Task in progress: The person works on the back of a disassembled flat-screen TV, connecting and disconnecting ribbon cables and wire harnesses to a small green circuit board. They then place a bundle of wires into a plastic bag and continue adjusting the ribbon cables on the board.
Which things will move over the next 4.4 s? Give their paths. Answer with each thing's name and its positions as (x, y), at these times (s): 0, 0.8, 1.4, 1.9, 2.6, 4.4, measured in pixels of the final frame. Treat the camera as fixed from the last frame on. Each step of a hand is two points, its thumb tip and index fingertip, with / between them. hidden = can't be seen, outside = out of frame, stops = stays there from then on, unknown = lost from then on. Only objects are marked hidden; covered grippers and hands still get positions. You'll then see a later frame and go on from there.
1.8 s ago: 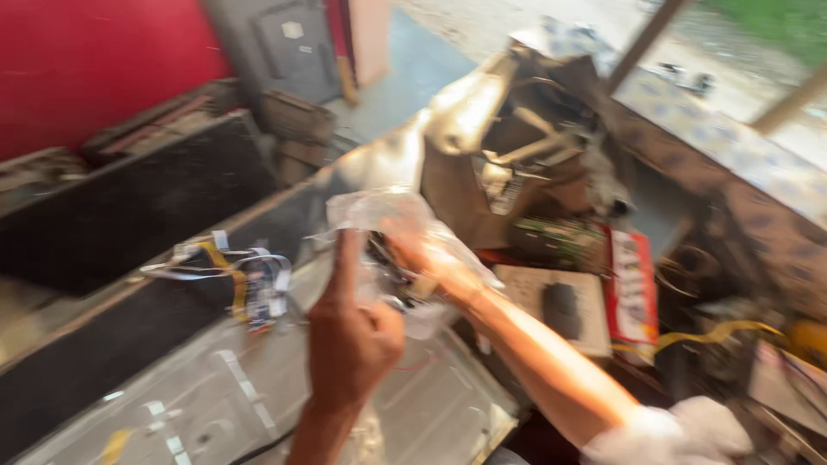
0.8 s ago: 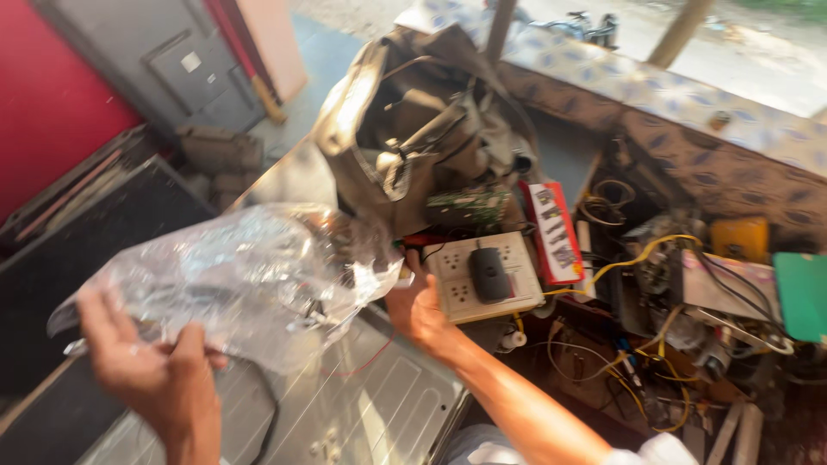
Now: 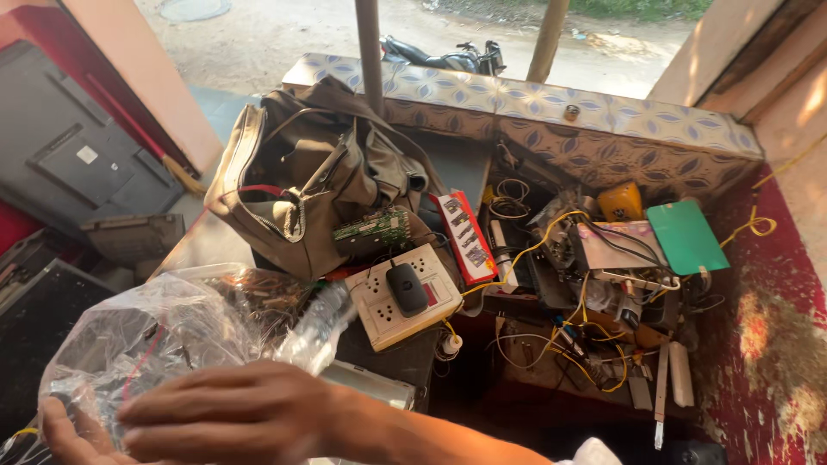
clear plastic bag of wires: (181, 342) (228, 328) hidden hidden (345, 164) hidden
left hand: (155, 419)/(51, 406) (246, 373)/(205, 327) (374, 235)/(358, 204) (388, 222)/(377, 198) (394, 167)/(387, 145) outside
right hand: (186, 450)/(159, 428) (319, 400)/(291, 386) (547, 215)/(541, 206) (528, 239)/(523, 228) (523, 214)/(528, 186) unknown

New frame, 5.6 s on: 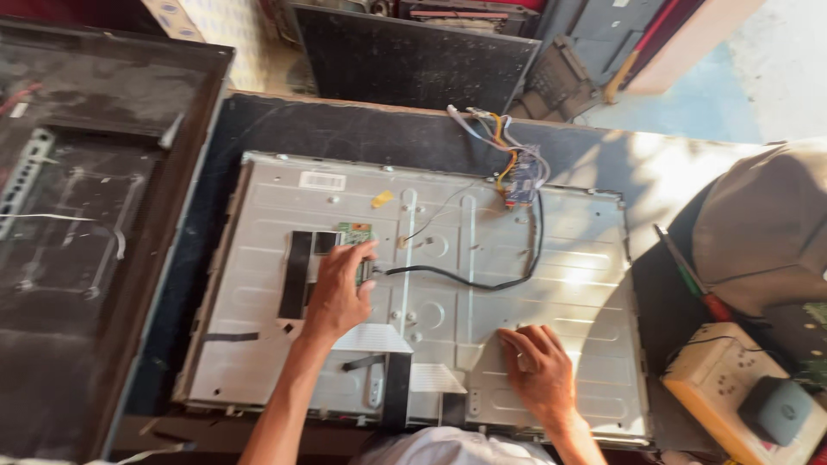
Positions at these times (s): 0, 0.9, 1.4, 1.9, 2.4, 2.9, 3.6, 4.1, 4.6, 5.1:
left hand: (371, 285)/(375, 241) (374, 305)/(330, 252) (379, 327)/(348, 273) (377, 330)/(355, 280) (378, 329)/(348, 278) (360, 340)/(326, 295) (361, 337)/(311, 299) (299, 311)/(254, 280) (296, 300)/(267, 274) (310, 302)/(288, 280)

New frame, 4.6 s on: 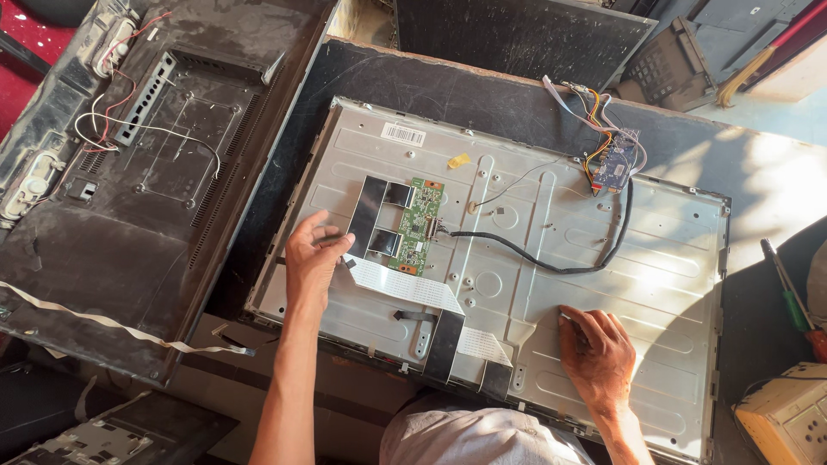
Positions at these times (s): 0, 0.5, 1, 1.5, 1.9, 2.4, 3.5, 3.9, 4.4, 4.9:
left hand: (353, 240)/(330, 212) (365, 244)/(348, 221) (387, 256)/(386, 237) (388, 254)/(385, 229) (388, 263)/(379, 227) (389, 264)/(381, 224) (388, 262)/(372, 227) (390, 267)/(373, 230) stops
right hand: (564, 322)/(563, 309) (563, 322)/(563, 310) (566, 324)/(565, 312) (572, 322)/(571, 309) (583, 318)/(581, 313) (592, 322)/(588, 315) (588, 322)/(583, 317) stops

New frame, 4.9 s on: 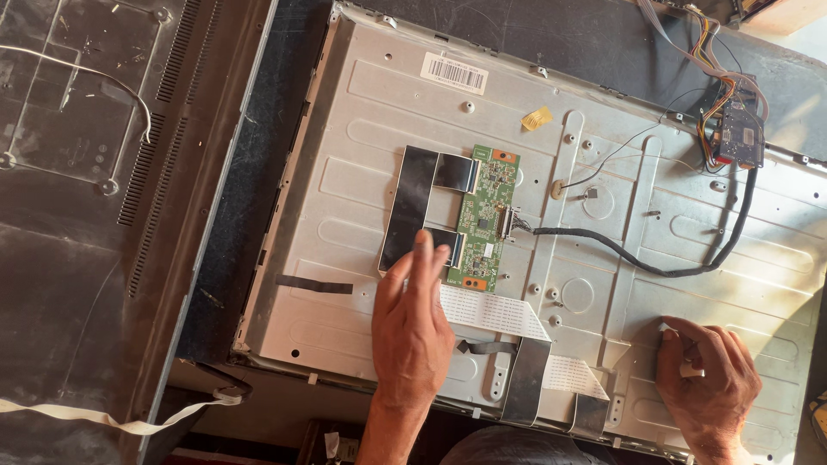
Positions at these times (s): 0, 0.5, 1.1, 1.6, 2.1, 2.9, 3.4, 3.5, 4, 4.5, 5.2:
black and white ribbon cable with blue tip: (442, 245) (442, 245) (442, 245) (457, 269) (440, 285) (414, 293) (413, 293) (413, 293) (412, 293) (435, 281) (429, 277)
left hand: (435, 283)/(423, 234) (438, 285)/(439, 243) (495, 294)/(483, 245) (489, 284)/(483, 263) (461, 277)/(450, 262) (451, 268)/(447, 262) (449, 269)/(449, 262) (449, 269)/(449, 262) (452, 266)/(449, 261) (456, 266)/(444, 258) (458, 265)/(440, 257)
right hand: (672, 332)/(669, 327) (674, 334)/(670, 330) (722, 361)/(724, 347) (641, 379)/(644, 356) (480, 298)/(488, 294) (467, 275)/(473, 292) (464, 276)/(473, 300) (461, 275)/(472, 300) (467, 277)/(475, 295) (442, 323)/(443, 312) (452, 302)/(435, 306)

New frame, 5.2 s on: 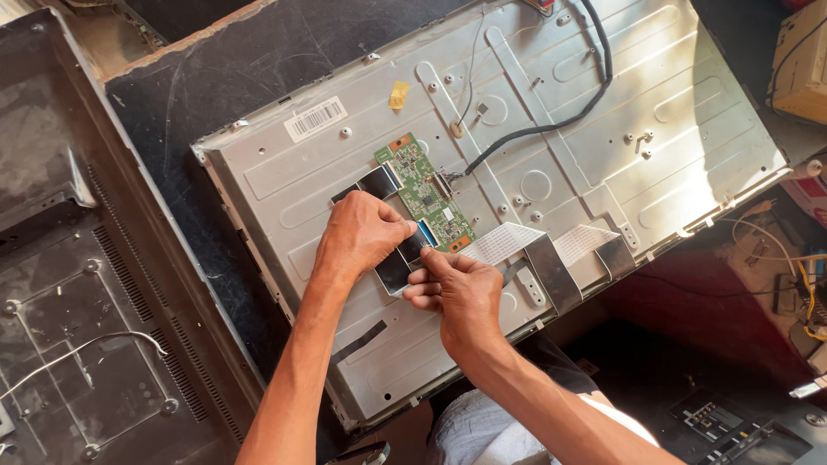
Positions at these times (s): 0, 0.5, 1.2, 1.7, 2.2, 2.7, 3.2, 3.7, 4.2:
black and white ribbon cable with blue tip: (411, 247) (414, 244) (415, 245) (411, 247) (398, 260) (397, 263) (400, 263) stops
left hand: (413, 226)/(401, 230) (415, 222)/(401, 229) (415, 225)/(402, 230) (402, 238)/(404, 237) (386, 245)/(394, 239) (378, 257)/(393, 242) (381, 256)/(397, 244) (384, 256)/(398, 245) (393, 253)/(406, 243)
right hand: (430, 249)/(424, 261) (429, 252)/(422, 260) (430, 251)/(422, 262) (422, 261)/(418, 259) (411, 285)/(407, 262) (415, 292)/(403, 265) (414, 289)/(407, 266) (414, 290)/(410, 265) (419, 275)/(422, 260)

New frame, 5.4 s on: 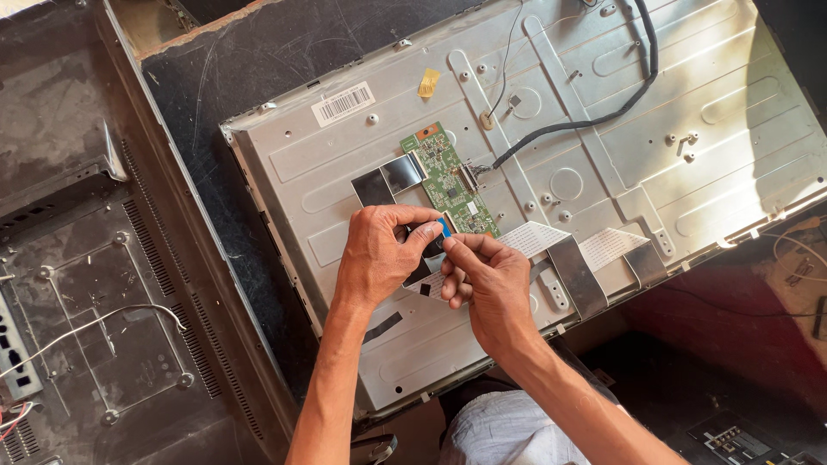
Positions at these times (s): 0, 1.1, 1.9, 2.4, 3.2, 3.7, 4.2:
left hand: (439, 224)/(437, 214) (450, 249)/(435, 214) stops
right hand: (453, 241)/(445, 246) (484, 252)/(476, 244) (491, 251)/(482, 241) (490, 251)/(481, 241) (491, 253)/(480, 244) stops

